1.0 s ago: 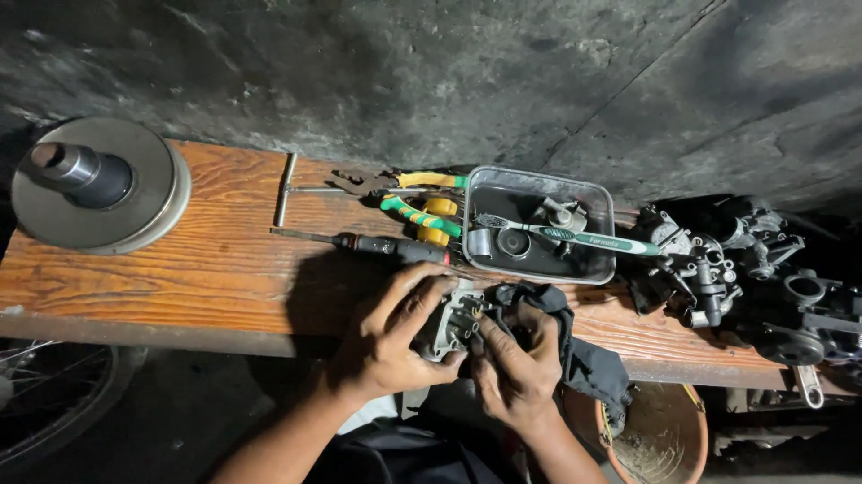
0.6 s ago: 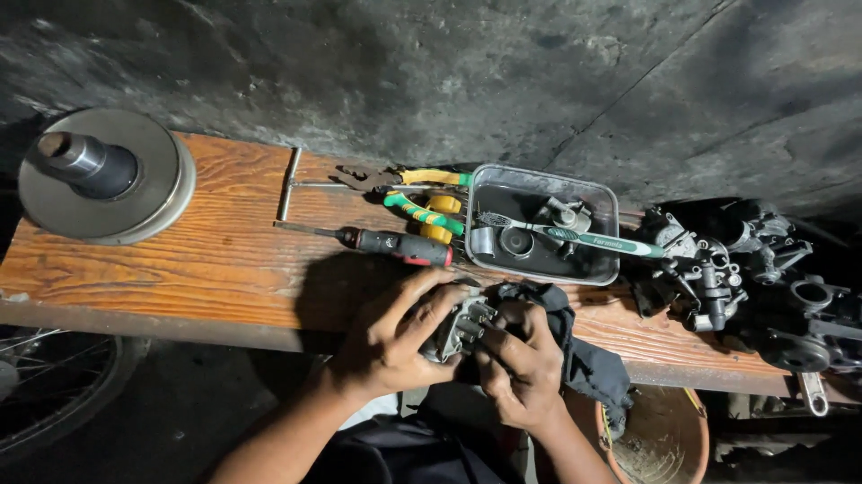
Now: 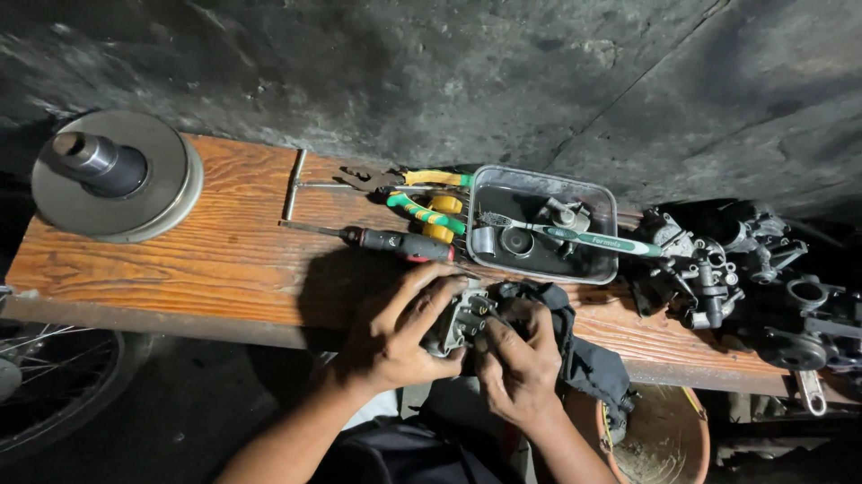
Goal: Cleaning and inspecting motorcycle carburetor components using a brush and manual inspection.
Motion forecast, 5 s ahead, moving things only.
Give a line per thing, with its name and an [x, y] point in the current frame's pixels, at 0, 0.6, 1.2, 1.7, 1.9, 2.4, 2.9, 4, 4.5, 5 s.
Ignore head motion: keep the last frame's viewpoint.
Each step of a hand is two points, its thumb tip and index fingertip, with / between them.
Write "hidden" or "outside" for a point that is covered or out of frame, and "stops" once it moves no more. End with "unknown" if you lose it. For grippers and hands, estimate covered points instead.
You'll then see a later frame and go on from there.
dark gray cleaning rag: [567, 343] [569, 347] [567, 345] [568, 347] [564, 344] [558, 339] [562, 341] [550, 336] [557, 342] [533, 342]
left hand: [460, 335]/[460, 281] [464, 335]/[451, 273] [469, 333]/[463, 286] [475, 328]/[473, 281] [456, 320]/[474, 286] [476, 329]/[477, 279] [459, 330]/[478, 282] [437, 306]/[474, 285] [456, 336]/[469, 279] [469, 344]/[469, 273]
right hand: [490, 347]/[484, 322] [514, 337]/[495, 325] [490, 342]/[487, 339] [487, 340]/[484, 312] [481, 352]/[479, 321] [509, 333]/[513, 320] [489, 342]/[479, 328] [490, 330]/[468, 327] [488, 351]/[473, 336] [536, 340]/[522, 323]

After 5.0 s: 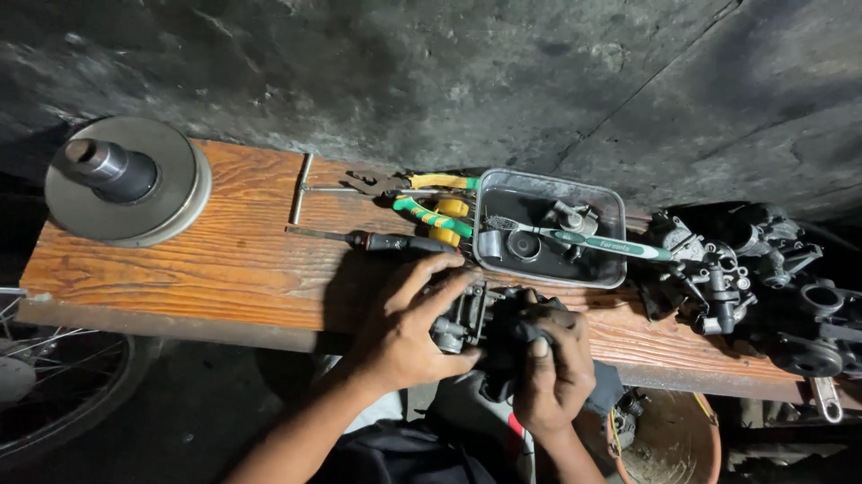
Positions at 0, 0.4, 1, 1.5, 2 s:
dark gray cleaning rag: [539, 347] [537, 346] [542, 349] [559, 347] [556, 344]
left hand: [474, 348]/[475, 277] [453, 373]/[485, 278] [487, 362]/[444, 268] [487, 339]/[440, 273] [483, 327]/[437, 274]
right hand: [543, 344]/[529, 327] [544, 345]/[532, 328] [534, 350]/[526, 335] [486, 370]/[479, 349] [479, 370]/[478, 339]

